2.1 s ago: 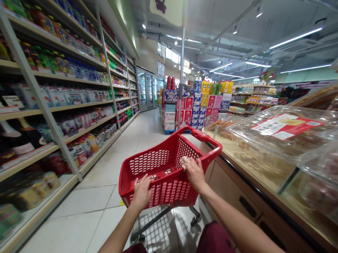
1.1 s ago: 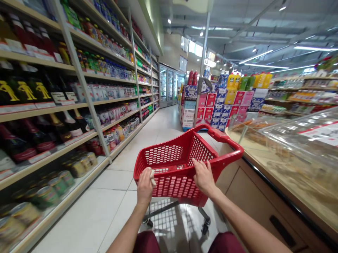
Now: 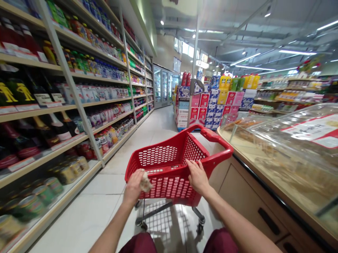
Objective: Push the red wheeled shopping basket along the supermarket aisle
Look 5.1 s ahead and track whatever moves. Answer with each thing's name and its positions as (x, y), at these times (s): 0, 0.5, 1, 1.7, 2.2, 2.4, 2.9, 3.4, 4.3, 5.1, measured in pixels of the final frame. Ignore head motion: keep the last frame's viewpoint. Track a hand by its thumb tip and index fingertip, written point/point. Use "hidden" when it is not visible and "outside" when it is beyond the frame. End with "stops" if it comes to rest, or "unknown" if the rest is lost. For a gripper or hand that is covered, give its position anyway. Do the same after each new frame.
red wheeled shopping basket: (172, 171) (173, 170) (173, 167) (165, 168) (165, 168) (167, 167) (169, 168) stops
crumpled off-white cloth: (145, 183) (144, 183) (163, 176) (193, 155) (200, 154) (229, 148) (222, 156) (201, 160) (237, 146) (228, 149)
left hand: (143, 180)/(148, 172) (144, 179)/(149, 171) (161, 176)/(163, 167) (168, 173)/(170, 167) (165, 175)/(168, 169) (167, 175)/(169, 170) (168, 176)/(171, 171) (169, 177)/(173, 171) stops
right hand: (192, 174)/(185, 161) (193, 174)/(187, 160) (185, 176)/(183, 162) (199, 158)/(194, 154) (204, 158)/(198, 156) (217, 153)/(211, 151) (221, 158)/(218, 150) (214, 161)/(207, 155) (228, 154)/(225, 147) (230, 157)/(225, 149)

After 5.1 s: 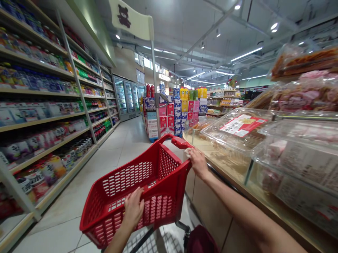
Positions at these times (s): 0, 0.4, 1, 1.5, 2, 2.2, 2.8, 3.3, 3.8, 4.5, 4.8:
red wheeled shopping basket: (140, 187) (142, 187) (142, 186) (142, 188) (144, 186) (143, 187) (146, 186) (146, 185) (147, 184) stops
crumpled off-white cloth: (189, 153) (180, 160) (194, 150) (176, 165) (186, 154) (173, 167) (184, 156) (169, 169) (185, 153) (176, 159) (159, 174)
left hand: (139, 199)/(143, 189) (140, 199)/(144, 189) (139, 201)/(145, 190) (139, 202)/(145, 190) (139, 203)/(147, 188) (139, 203)/(147, 188) (141, 203)/(149, 186) (142, 204)/(149, 186) (144, 204)/(150, 184) (135, 207)/(138, 193) (128, 204)/(128, 207)
right hand: (191, 159)/(187, 153) (188, 161)/(183, 156) (191, 159)/(188, 153) (186, 164)/(180, 159) (187, 163)/(181, 157) (184, 166)/(177, 161) (187, 164)/(181, 158) (180, 170)/(172, 166) (184, 167)/(177, 160) (179, 169)/(171, 165) (170, 176)/(162, 173)

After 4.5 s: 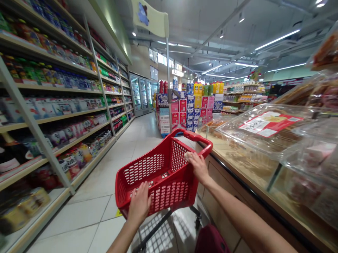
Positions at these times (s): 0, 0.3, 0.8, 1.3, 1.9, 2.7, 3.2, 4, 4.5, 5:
red wheeled shopping basket: (161, 177) (160, 175) (163, 174) (170, 172) (170, 174) (163, 174) (163, 174) (164, 174) (166, 174) (168, 173)
crumpled off-white cloth: (188, 156) (171, 169) (178, 165) (178, 183) (173, 193) (176, 190) (183, 187) (192, 183) (176, 192) (175, 196)
left hand: (148, 196)/(151, 184) (142, 193)/(142, 195) (153, 201)/(151, 189) (157, 203)/(155, 194) (165, 203)/(171, 194) (163, 204)/(168, 193) unknown
right hand: (191, 166)/(183, 161) (182, 171)/(173, 168) (178, 174)/(171, 170) (183, 194)/(176, 188) (188, 200)/(180, 190) (182, 198)/(176, 195) unknown

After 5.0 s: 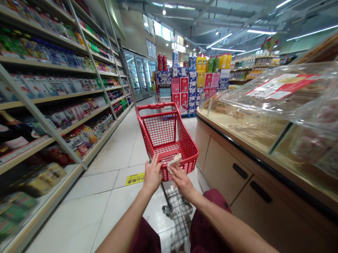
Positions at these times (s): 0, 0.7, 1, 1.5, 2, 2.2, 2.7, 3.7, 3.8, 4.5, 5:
crumpled off-white cloth: (174, 163) (175, 171) (168, 187) (168, 186) (166, 165) (175, 181) (180, 158) (186, 170) stops
left hand: (159, 171)/(164, 166) (171, 173)/(174, 169) (169, 177)/(172, 176) (168, 184)/(170, 185) (154, 170)/(157, 159) (159, 170)/(165, 161) (159, 167)/(163, 161) (162, 170)/(166, 163) (162, 170)/(166, 164) (160, 173)/(165, 164) (159, 174)/(165, 164)
right hand: (173, 181)/(167, 176) (176, 172)/(175, 166) (169, 194)/(165, 181) (168, 199)/(164, 185) (167, 178)/(163, 178) (171, 184)/(169, 183) (181, 171)/(176, 168) (190, 174)/(183, 166) stops

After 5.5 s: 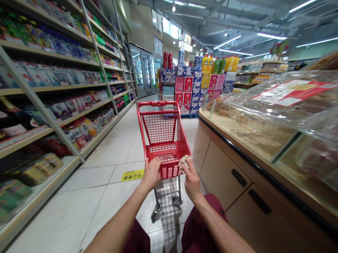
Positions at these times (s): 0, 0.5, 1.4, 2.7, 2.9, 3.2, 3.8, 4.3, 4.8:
crumpled off-white cloth: (184, 162) (165, 178) (177, 161) (182, 155) (185, 153) (175, 156) (168, 162) (187, 153) (171, 161)
right hand: (185, 178)/(179, 171) (165, 182)/(160, 178) (182, 168)/(176, 162) (181, 162)/(177, 157) (181, 162)/(176, 156) (177, 164)/(173, 159) (176, 167)/(170, 160) (180, 162)/(176, 155) (176, 166)/(171, 159)

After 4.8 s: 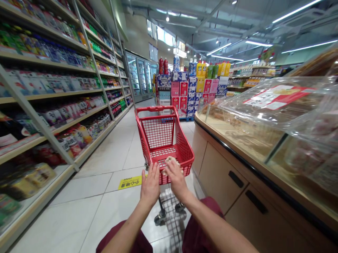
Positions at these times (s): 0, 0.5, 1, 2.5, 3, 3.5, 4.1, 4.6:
crumpled off-white cloth: (170, 164) (181, 156) (178, 158) (174, 159) (189, 155) (172, 160) (186, 156) (200, 157)
right hand: (175, 169)/(170, 162) (179, 166)/(174, 160) (178, 166)/(173, 159) (179, 169)/(173, 162) (186, 166)/(181, 157) (178, 169)/(173, 162) (188, 162)/(183, 156) (204, 166)/(198, 156)

